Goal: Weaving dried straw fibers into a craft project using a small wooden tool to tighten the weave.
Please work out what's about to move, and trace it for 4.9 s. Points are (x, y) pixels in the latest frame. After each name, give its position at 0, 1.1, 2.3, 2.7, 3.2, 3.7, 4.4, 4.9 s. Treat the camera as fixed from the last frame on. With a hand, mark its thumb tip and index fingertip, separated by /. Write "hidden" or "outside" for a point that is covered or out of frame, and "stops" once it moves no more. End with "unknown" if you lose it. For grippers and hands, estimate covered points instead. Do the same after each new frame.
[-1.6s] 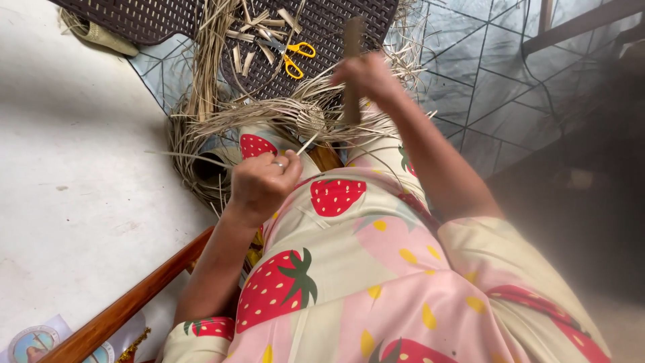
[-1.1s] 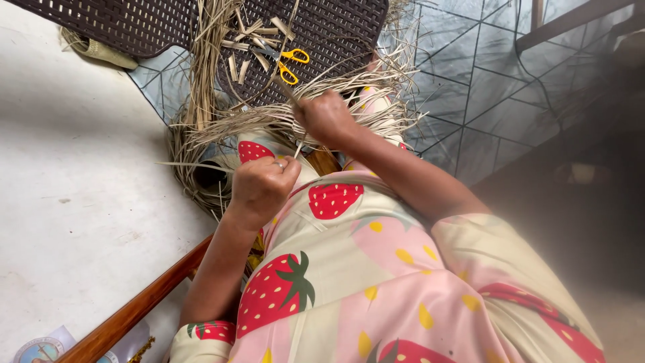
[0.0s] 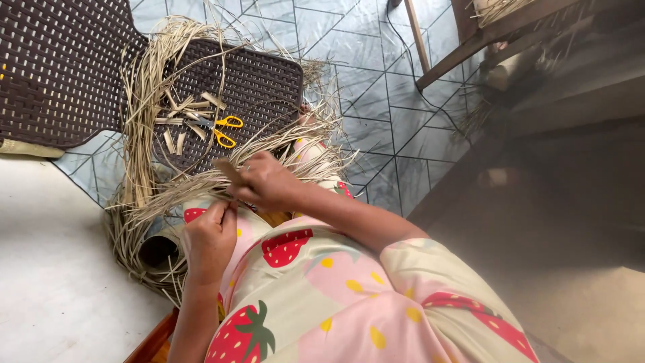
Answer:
flat wooden stick tool: (238, 179) (258, 157) (345, 88) (245, 174) (340, 99) (248, 184) (273, 158) (325, 125)
single dried straw strand: (230, 200) (249, 201) (261, 172) (245, 200) (272, 211) (248, 208) stops
left hand: (232, 208)/(232, 214) (220, 221)/(230, 216) (199, 221)/(203, 223) (253, 207)/(254, 210) (231, 266)/(242, 273) (250, 213)/(252, 233) (226, 224)/(236, 218) (147, 272)/(172, 255)
right hand: (234, 189)/(247, 188) (264, 176)/(277, 182) (339, 96)/(344, 106) (240, 181)/(249, 185) (333, 99)/(340, 116) (244, 198)/(255, 198) (269, 163)/(284, 175) (318, 127)/(325, 140)

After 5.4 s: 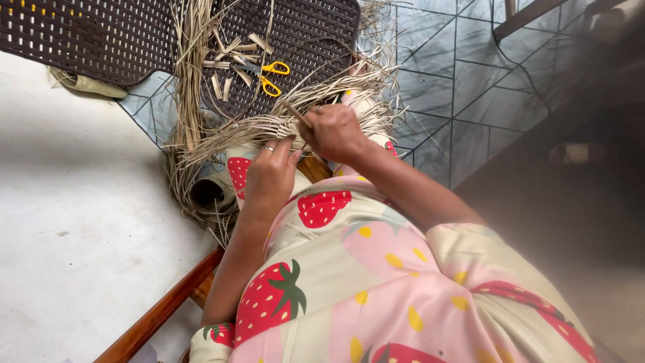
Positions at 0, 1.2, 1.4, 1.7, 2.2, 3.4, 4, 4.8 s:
flat wooden stick tool: (303, 121) (323, 101) (291, 160) (289, 159) (287, 158) (411, 39) (270, 126) (289, 99)
single dried straw strand: (299, 149) (296, 164) (285, 177) (288, 165) (286, 174) (250, 161) (277, 159) (270, 121)
left hand: (300, 152)/(292, 142) (273, 187)/(278, 183) (282, 179)/(286, 177) (266, 188)/(266, 192) (286, 175)/(282, 186) (154, 187)/(161, 203) (279, 159)/(275, 175) (241, 157)/(245, 133)
right hand: (303, 122)/(313, 130) (318, 107)/(318, 116) (282, 163)/(295, 178) (301, 129)/(315, 137) (273, 163)/(289, 176) (404, 43)/(405, 56) (263, 129)/(278, 138) (297, 102)/(306, 112)

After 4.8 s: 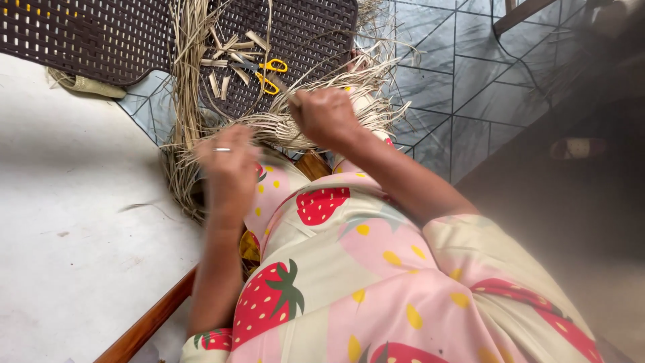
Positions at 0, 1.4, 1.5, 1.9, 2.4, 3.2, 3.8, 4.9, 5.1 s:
flat wooden stick tool: (289, 97) (322, 145) (323, 145) (336, 161) (339, 195) (353, 116) (428, 50) (291, 92) (324, 71)
single dried straw strand: (270, 119) (302, 155) (305, 151) (310, 153) (299, 152) (302, 85) (341, 103) (292, 153) (299, 153)
left hand: (242, 155)/(246, 130) (298, 148)/(295, 146) (302, 146)/(298, 148) (305, 136)/(299, 142) (291, 116)/(288, 119) (216, 37)/(219, 20) (296, 141)/(299, 148) (291, 172)/(288, 181) (281, 190)/(277, 199)
right hand: (297, 100)/(306, 110) (306, 162)/(308, 162) (310, 164)/(312, 165) (323, 178)/(323, 180) (325, 211)/(328, 213) (332, 140)/(334, 129) (406, 59)/(408, 59) (285, 105)/(294, 121) (317, 76)/(320, 98)

